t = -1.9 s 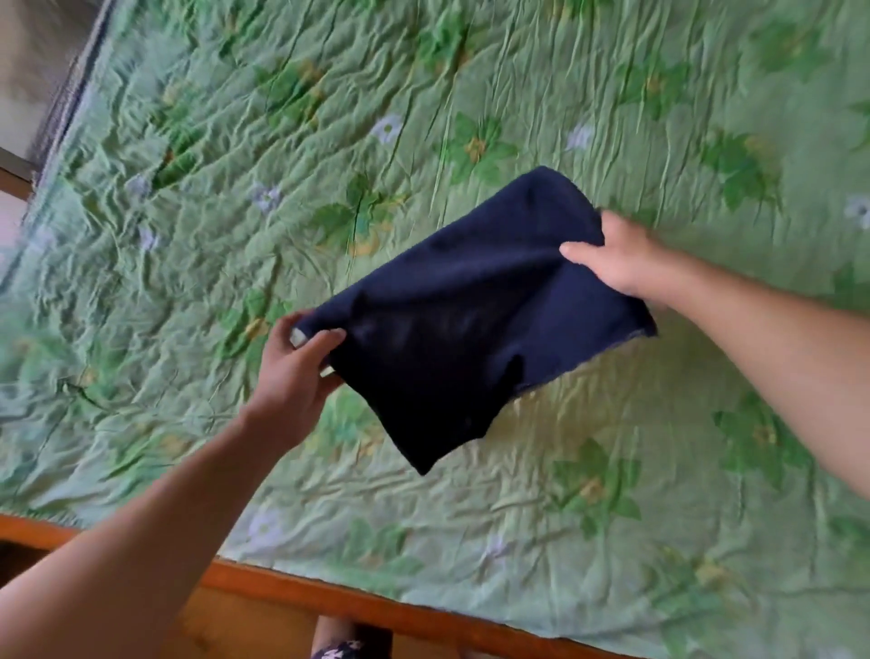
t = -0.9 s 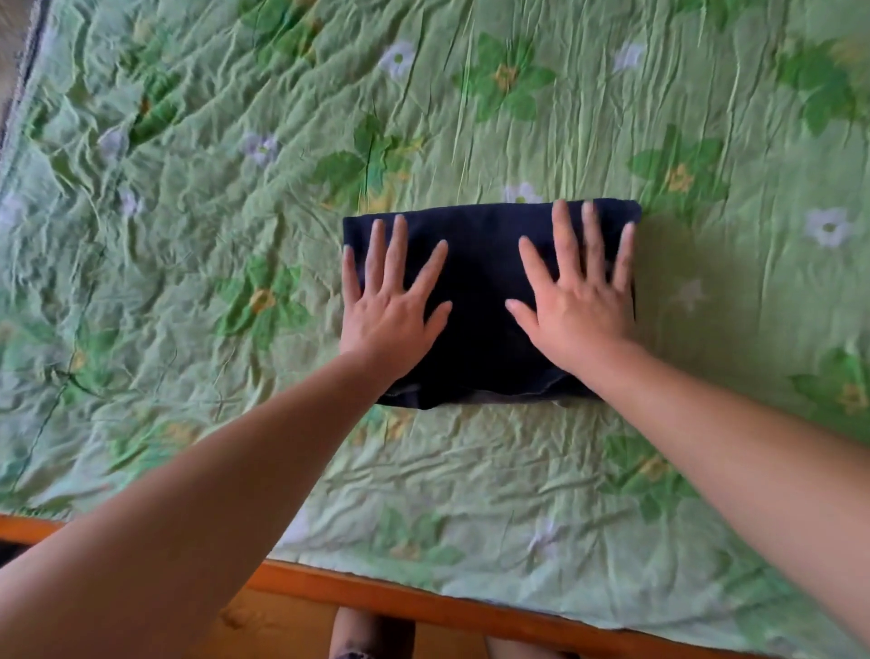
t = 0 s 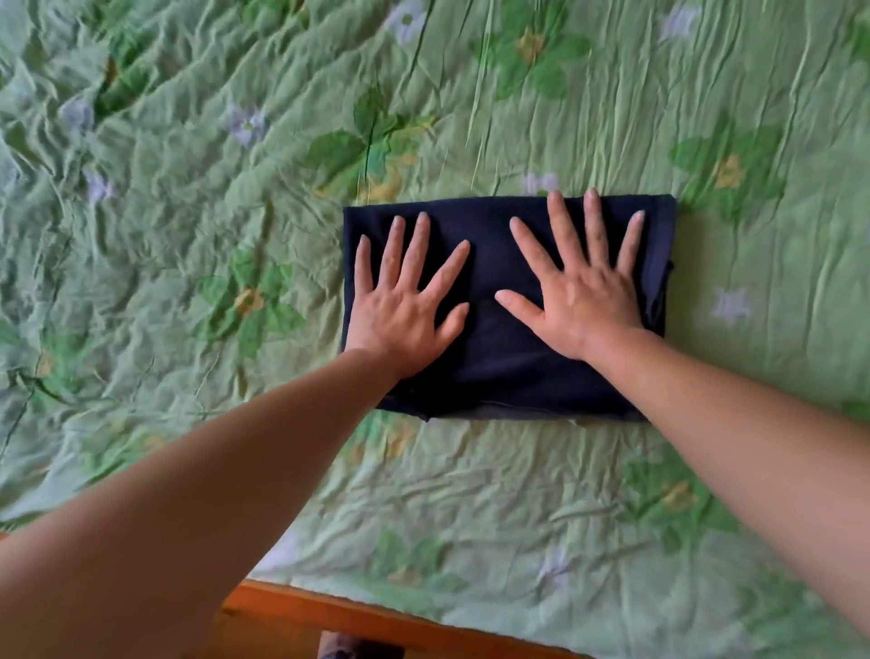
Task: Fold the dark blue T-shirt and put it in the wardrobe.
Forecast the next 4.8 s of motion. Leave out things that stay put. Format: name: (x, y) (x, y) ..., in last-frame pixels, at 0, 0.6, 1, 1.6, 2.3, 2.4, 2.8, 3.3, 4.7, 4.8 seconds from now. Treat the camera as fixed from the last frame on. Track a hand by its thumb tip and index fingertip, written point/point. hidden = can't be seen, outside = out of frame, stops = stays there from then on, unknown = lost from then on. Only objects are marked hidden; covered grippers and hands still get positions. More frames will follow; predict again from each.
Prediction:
dark blue T-shirt: (503, 307) (508, 315) (521, 337) hidden hidden hidden hidden hidden hidden hidden
left hand: (465, 305)/(460, 243) (386, 320)/(362, 269) (399, 320)/(407, 254) unknown
right hand: (501, 290)/(520, 221) (600, 334)/(631, 292) (634, 340)/(625, 270) unknown

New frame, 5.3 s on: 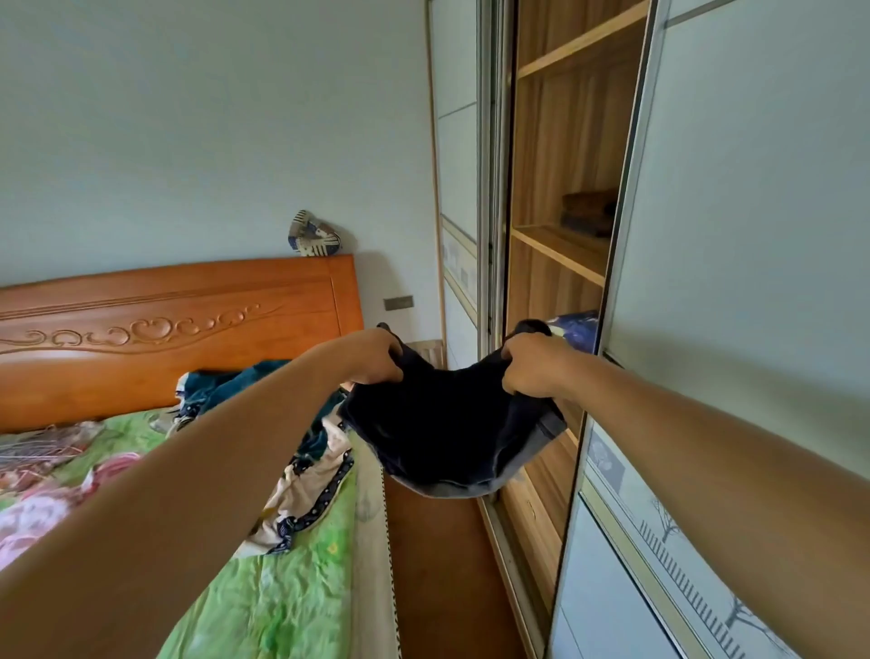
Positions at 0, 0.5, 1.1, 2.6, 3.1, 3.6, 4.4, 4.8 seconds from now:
dark blue T-shirt: (451, 428) (454, 309) (510, 203) (619, 186) (632, 186) (589, 173) (587, 179) (572, 175)
left hand: (402, 375)/(401, 355) (429, 277)/(433, 274) (506, 185)/(515, 186) (624, 173)/(635, 169) (632, 190)/(633, 200) (579, 223)/(603, 190) (578, 224)/(605, 190) (575, 201)/(596, 186)
right hand: (513, 385)/(509, 370) (505, 280)/(506, 286) (576, 194)/(573, 194) (635, 169)/(662, 180) (655, 198)/(673, 194) (579, 221)/(612, 185) (595, 230)/(618, 192) (587, 200)/(620, 188)

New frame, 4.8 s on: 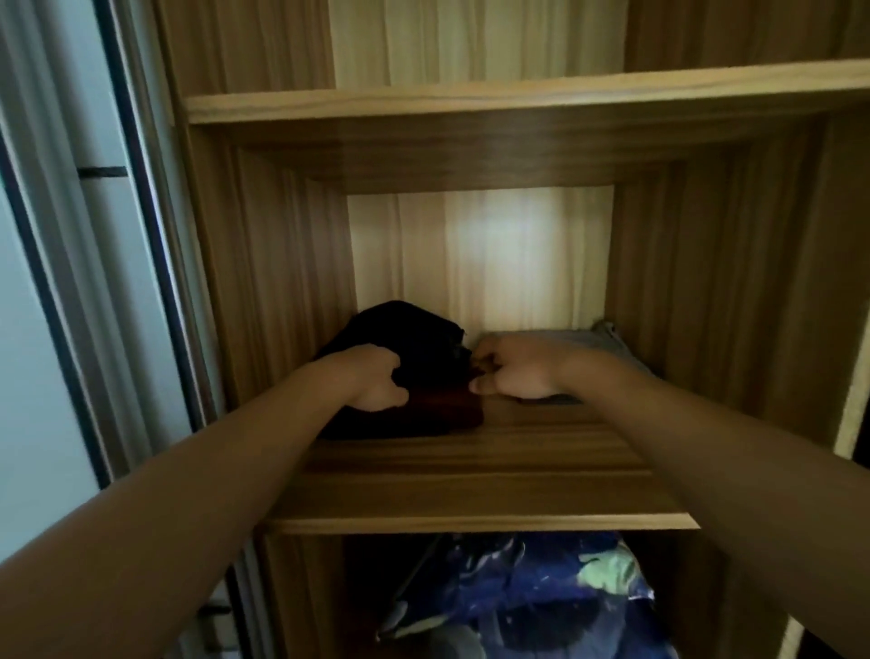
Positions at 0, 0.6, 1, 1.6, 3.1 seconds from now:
dark blue T-shirt: (405, 348) (399, 387) (399, 387) (399, 387) hidden
white sliding wardrobe door: (133, 312) (163, 374) (158, 368) (254, 352) (579, 312)
left hand: (411, 390)/(398, 353) (248, 472)/(227, 469) (249, 505)/(214, 471) (397, 512)/(358, 441) (818, 563)/(858, 440)
right hand: (466, 384)/(471, 349) (216, 297)/(213, 252) (143, 267)/(141, 226) (356, 270)/(338, 206) outside

